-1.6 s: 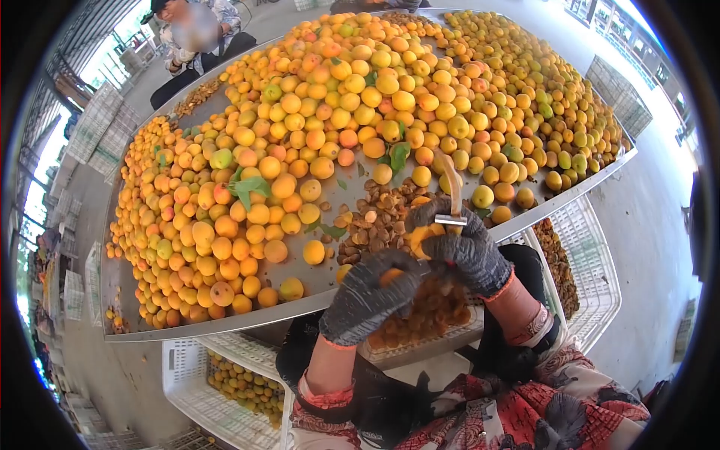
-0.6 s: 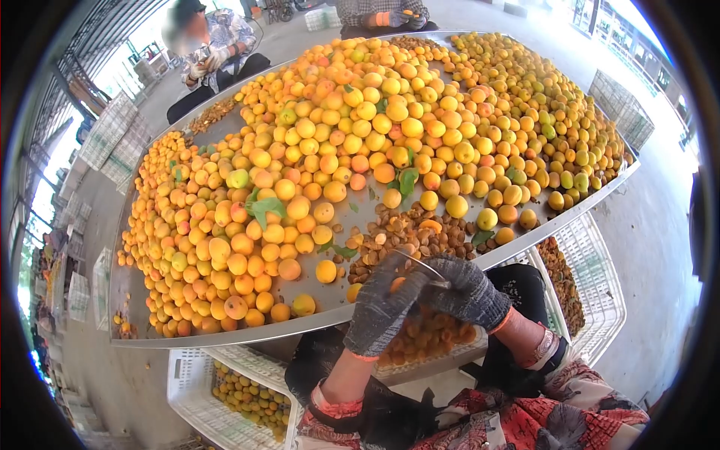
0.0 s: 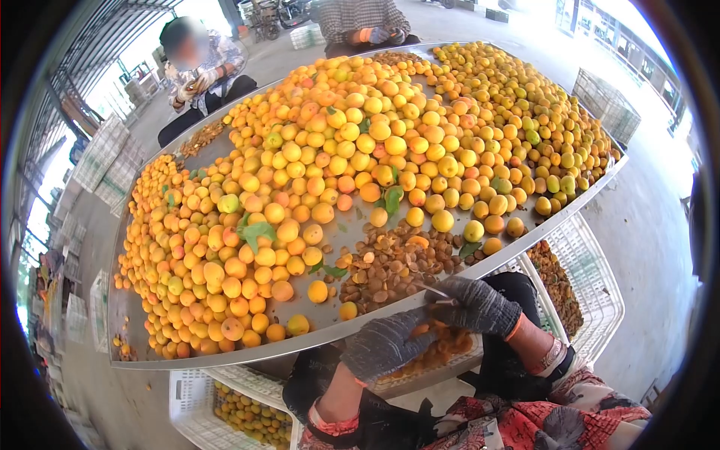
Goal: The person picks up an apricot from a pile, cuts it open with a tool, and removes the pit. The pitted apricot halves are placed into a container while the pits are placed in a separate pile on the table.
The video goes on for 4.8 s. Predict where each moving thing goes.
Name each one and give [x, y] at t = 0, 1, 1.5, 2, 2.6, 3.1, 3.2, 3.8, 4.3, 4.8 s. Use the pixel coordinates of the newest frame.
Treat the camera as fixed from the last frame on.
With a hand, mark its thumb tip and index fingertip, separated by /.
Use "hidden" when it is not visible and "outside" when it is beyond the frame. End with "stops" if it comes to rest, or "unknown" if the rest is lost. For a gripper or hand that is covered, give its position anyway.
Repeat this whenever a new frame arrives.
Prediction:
curved pitting knife: [446, 299] [420, 235] [420, 223] [418, 252] [447, 300] [449, 202] [474, 185] [423, 206] [393, 182] [401, 218]
apricot half: [417, 242] hidden hidden [404, 279] hidden hidden hidden hidden hidden hidden
green leaf sprig: [391, 199] [391, 199] [391, 199] [391, 199] [391, 199] [391, 199] [391, 199] [391, 199] [392, 192] [393, 184]
left hand: [431, 339]/[428, 312] [432, 331]/[425, 303] [397, 289]/[394, 273] [395, 283]/[398, 278] [387, 291]/[372, 269] [381, 286]/[372, 275] [380, 285]/[371, 274] [388, 285]/[380, 273] [389, 286]/[381, 276] [397, 285]/[387, 273]
right hand: [438, 312]/[432, 295] [416, 238]/[409, 229] [411, 246]/[411, 229] [411, 280]/[405, 266] [445, 317]/[436, 299] [447, 209]/[441, 205] [462, 200]/[456, 193] [416, 216]/[413, 205] [388, 203]/[387, 185] [415, 227]/[404, 204]

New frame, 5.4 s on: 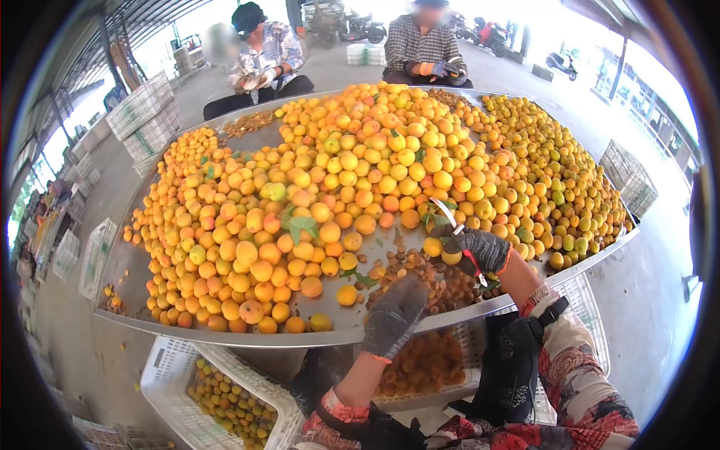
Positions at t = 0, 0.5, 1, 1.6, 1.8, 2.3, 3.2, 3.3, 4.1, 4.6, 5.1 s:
curved pitting knife: [458, 231] [374, 255] [375, 214] [444, 212] [445, 213] [422, 225] [393, 252] [409, 247] [405, 274] [417, 276] [404, 274]
yellow apricot: [432, 246] [331, 286] hidden hidden hidden hidden hidden hidden hidden hidden hidden
yellow apricot: [451, 255] [366, 291] hidden hidden hidden hidden hidden hidden hidden hidden hidden
orange apricot: hidden hidden hidden hidden hidden hidden [364, 264] [356, 260] [375, 261] [393, 272] [381, 262]
left hand: [421, 299]/[418, 286] [376, 267]/[398, 264] [353, 275]/[377, 266] [359, 270]/[388, 269] [359, 271]/[386, 269] [328, 270]/[344, 264] [365, 269]/[360, 257] [360, 266]/[355, 254] [364, 269]/[378, 260] [393, 276]/[389, 263] [379, 268]/[385, 264]
right hand: [449, 242]/[438, 234] [361, 281]/[347, 256] [354, 241]/[345, 219] [444, 222]/[444, 206] [443, 231]/[444, 219] [414, 240]/[414, 233] [388, 277]/[381, 249] [404, 267]/[398, 238] [410, 291]/[407, 264] [425, 298]/[413, 271] [407, 301]/[404, 271]

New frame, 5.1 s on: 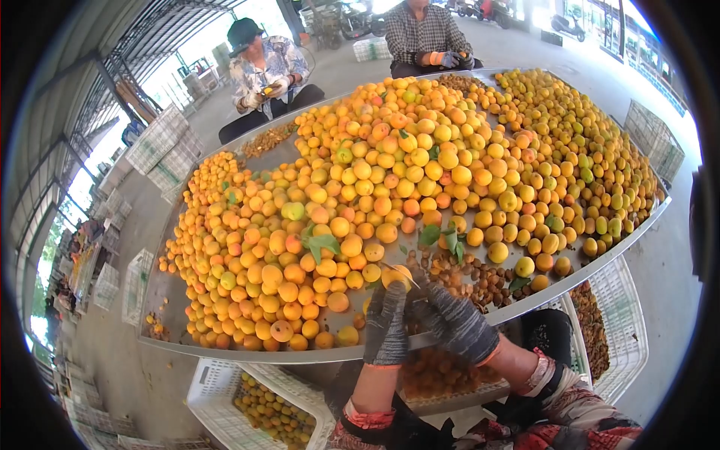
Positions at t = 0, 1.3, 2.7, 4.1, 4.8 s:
curved pitting knife: [419, 289] [430, 291] [470, 281] [426, 299] [424, 284]
orange apricot: [396, 278] [411, 288] [404, 290] [397, 283] [399, 281]
left hand: [392, 285]/[402, 278] [409, 292]/[409, 283] [392, 283]/[406, 287] [375, 281]/[405, 272] [391, 288]/[400, 283]
right hand: [423, 316]/[419, 286] [440, 319]/[428, 295] [460, 304]/[456, 286] [436, 319]/[429, 294] [436, 312]/[426, 287]

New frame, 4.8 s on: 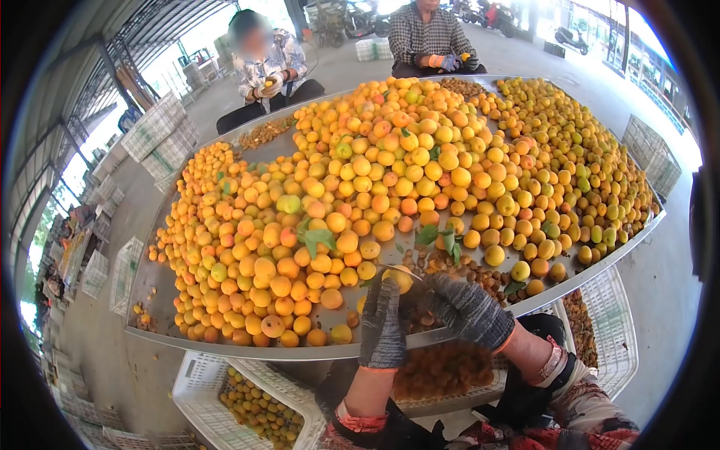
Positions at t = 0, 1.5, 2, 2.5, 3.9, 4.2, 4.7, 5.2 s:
curved pitting knife: [424, 282] [408, 287] [414, 296] [461, 291] [503, 277] [486, 231] [470, 234] [448, 228]
orange apricot: [397, 279] [397, 286] [403, 292] [408, 296] [407, 291] [412, 295] [414, 305] [422, 305]
left hand: [390, 286]/[398, 282] [406, 288]/[400, 282] [404, 293]/[406, 286] [393, 286]/[416, 286] [386, 281]/[407, 276] [393, 280]/[414, 280] [395, 284]/[406, 285] [412, 283]/[421, 282]
right hand: [435, 311]/[426, 285] [423, 325]/[409, 298] [428, 326]/[414, 305] [454, 318]/[455, 282] [484, 290]/[478, 275] [472, 238]/[462, 220] [452, 242]/[444, 228] [437, 231]/[434, 226]

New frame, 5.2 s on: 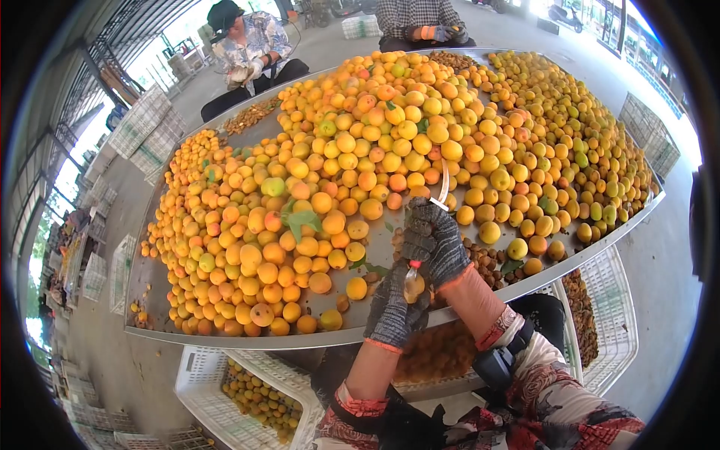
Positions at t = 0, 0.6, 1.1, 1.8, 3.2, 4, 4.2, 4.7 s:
curved pitting knife: [438, 205] [398, 265] [453, 261] [458, 209] [422, 287] [407, 284] [401, 285] [430, 270]
orange apricot: hidden hidden hidden hidden [390, 268] [383, 266] [380, 271] [407, 281]
left hand: [402, 264]/[411, 263] [380, 257]/[398, 264] [391, 275]/[404, 273] [453, 323]/[455, 303] [375, 274]/[401, 270] [380, 274]/[388, 266] [383, 274]/[390, 270] [393, 276]/[410, 278]
right hand: [426, 208]/[423, 203] [410, 277]/[402, 255] [438, 281]/[438, 264] [465, 223]/[461, 199] [427, 314]/[424, 287] [414, 315]/[408, 283] [414, 321]/[404, 290] [428, 305]/[425, 258]

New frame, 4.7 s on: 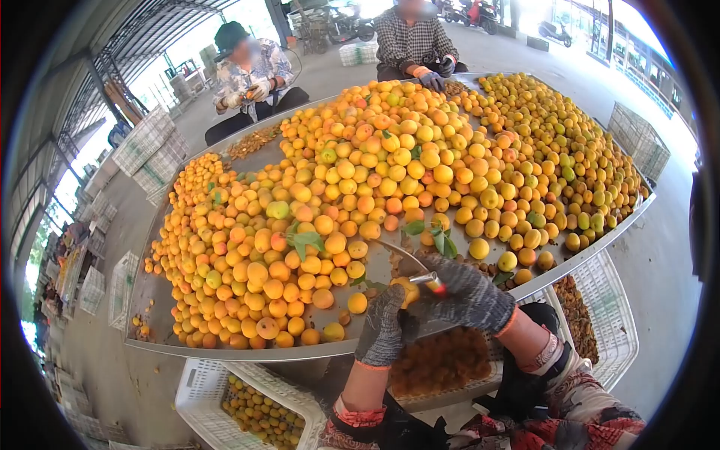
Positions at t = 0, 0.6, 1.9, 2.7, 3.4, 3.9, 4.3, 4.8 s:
curved pitting knife: [423, 278] [412, 285] [441, 275] [469, 219] [451, 223] [415, 264] [411, 292] [421, 280]
orange apricot: [404, 291] [399, 293] [423, 291] [410, 297] [409, 292] [398, 286] stops
left hand: [391, 286]/[406, 289] [383, 284]/[394, 278] [414, 292]/[415, 287] [394, 284]/[410, 282] [393, 275]/[405, 275] [378, 274]/[396, 273] [395, 280]/[401, 279] [380, 274]/[390, 274]
right hand: [423, 308]/[419, 267] [400, 313]/[407, 270] [436, 296]/[431, 275] [450, 222]/[454, 205] [440, 223]/[439, 213] [411, 273]/[404, 254] [412, 309]/[399, 278] [419, 291]/[412, 269]

